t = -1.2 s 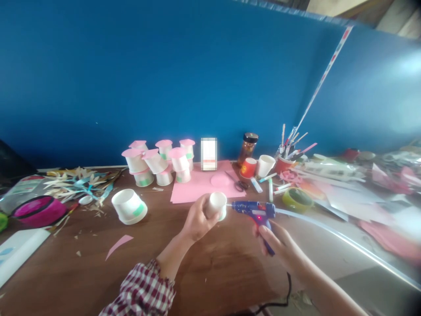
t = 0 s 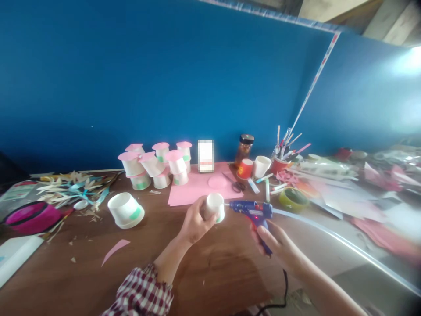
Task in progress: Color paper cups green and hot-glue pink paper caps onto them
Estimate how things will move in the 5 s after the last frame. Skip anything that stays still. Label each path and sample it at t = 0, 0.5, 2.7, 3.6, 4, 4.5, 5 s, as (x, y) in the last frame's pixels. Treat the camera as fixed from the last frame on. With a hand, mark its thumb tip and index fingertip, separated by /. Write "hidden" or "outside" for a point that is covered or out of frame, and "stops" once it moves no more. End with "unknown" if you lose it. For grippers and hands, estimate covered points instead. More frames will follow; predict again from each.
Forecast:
blue hot glue gun: (255, 212) (255, 211) hidden (294, 198) stops
white paper cup with green patch: (215, 207) (215, 207) (208, 202) (209, 204) stops
pink paper cap: hidden hidden hidden (218, 179) (220, 181) (224, 181) (214, 194)
left hand: (217, 214)/(213, 198) (216, 215)/(214, 199) (211, 207)/(205, 194) stops

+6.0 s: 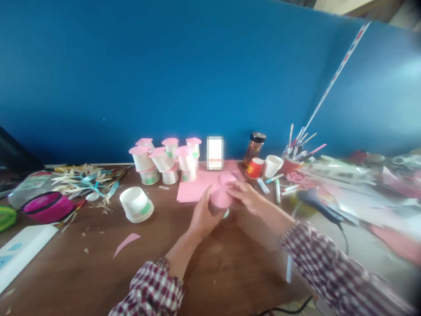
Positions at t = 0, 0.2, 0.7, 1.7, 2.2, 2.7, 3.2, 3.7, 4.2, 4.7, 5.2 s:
white paper cup with green patch: (220, 206) (220, 206) (220, 207) (220, 206) (219, 206) (220, 206) (220, 206) (219, 206) (223, 194) (222, 195) (220, 193)
pink paper cap: (221, 196) (221, 197) (221, 198) (221, 196) (220, 195) (220, 196) (220, 195) (220, 195) (228, 183) (225, 183) (223, 181)
left hand: (224, 209)/(213, 185) (224, 210)/(212, 186) (223, 209)/(212, 184) (219, 209)/(227, 200) (220, 208)/(226, 199) (218, 209)/(226, 199) (218, 209)/(227, 195) (218, 210)/(216, 187) (214, 202)/(202, 184) (215, 201)/(211, 188) (212, 198)/(209, 189)
right hand: (226, 190)/(225, 185) (226, 191)/(225, 185) (225, 191)/(224, 185) (224, 190)/(222, 184) (232, 205)/(227, 191) (221, 215)/(220, 199) (220, 215)/(219, 202) (219, 216)/(217, 198) (224, 201)/(227, 193) (224, 203)/(227, 193) (221, 197)/(225, 191)

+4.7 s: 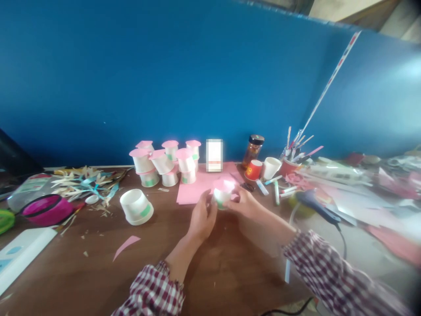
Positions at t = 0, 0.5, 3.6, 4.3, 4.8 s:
white paper cup with green patch: (222, 197) (221, 194) (233, 163) stops
white paper cup with green patch: (136, 205) (136, 205) (151, 197) (216, 184) (232, 207)
pink paper cap: (225, 185) (224, 183) (234, 156) stops
right hand: (224, 205)/(227, 194) (221, 199)/(225, 193) (149, 198)/(151, 180) (227, 174)/(221, 175) (234, 207)/(234, 190)

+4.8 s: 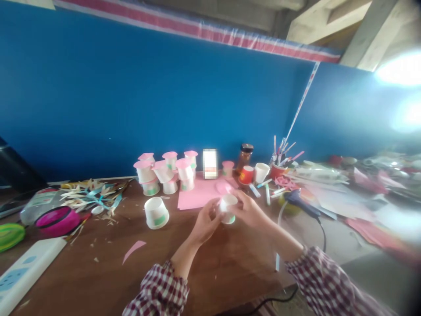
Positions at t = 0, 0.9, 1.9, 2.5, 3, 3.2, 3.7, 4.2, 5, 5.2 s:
blue hot glue gun: (297, 201) (297, 201) (297, 201) (297, 198) (293, 194) (276, 204) (259, 210) (257, 211) stops
white paper cup with green patch: (228, 208) (212, 200) (221, 209) stops
left hand: (224, 213)/(221, 199) (204, 197)/(210, 196) (224, 214)/(217, 202) (226, 221)/(217, 202) (224, 219)/(218, 203) stops
right hand: (229, 207)/(228, 193) (228, 213)/(228, 201) (297, 210)/(297, 200) (306, 208)/(303, 204) (295, 208)/(292, 204) (281, 214)/(278, 219) (266, 216)/(267, 230) (265, 216)/(267, 232) stops

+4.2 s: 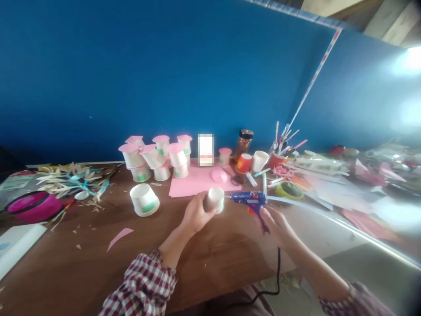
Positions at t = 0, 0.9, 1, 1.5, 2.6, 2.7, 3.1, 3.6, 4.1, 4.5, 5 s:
blue hot glue gun: (253, 201) (250, 201) (250, 201) (250, 201) (256, 195) (262, 193) (299, 188) (292, 189) stops
pink paper cap: hidden hidden hidden hidden hidden hidden hidden hidden (217, 175) (223, 176) (222, 186)
right hand: (260, 207)/(261, 223) (259, 206)/(261, 222) (258, 206)/(261, 221) (259, 206)/(263, 223) (262, 202)/(263, 215) (266, 201)/(264, 210) (301, 195)/(303, 186) (275, 180)/(273, 175) (221, 174)/(221, 170) (226, 173)/(229, 173) (229, 178)/(228, 178)

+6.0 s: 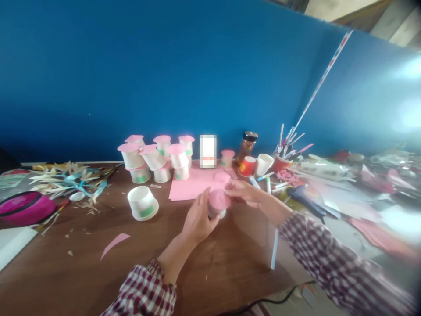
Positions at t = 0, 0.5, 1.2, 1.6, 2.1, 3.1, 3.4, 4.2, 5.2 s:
white paper cup with green patch: (217, 208) (217, 208) (217, 208) (217, 208) (216, 208) (217, 209) (217, 208) (216, 208) (210, 197)
pink paper cap: (219, 198) (219, 198) (219, 198) (219, 198) (218, 199) (218, 200) (218, 199) (217, 198) (215, 188)
left hand: (218, 213)/(210, 188) (215, 213)/(226, 196) (215, 213)/(227, 202) (214, 213)/(226, 197) (217, 212)/(207, 186) (217, 212)/(209, 187) (216, 212)/(209, 187) (216, 211)/(204, 185) (216, 204)/(194, 182)
right hand: (225, 193)/(226, 189) (224, 193)/(226, 189) (224, 193)/(224, 190) (224, 192)/(224, 189) (223, 195)/(221, 190) (222, 201)/(218, 189) (221, 201)/(219, 189) (225, 203)/(221, 184) (216, 202)/(213, 190)

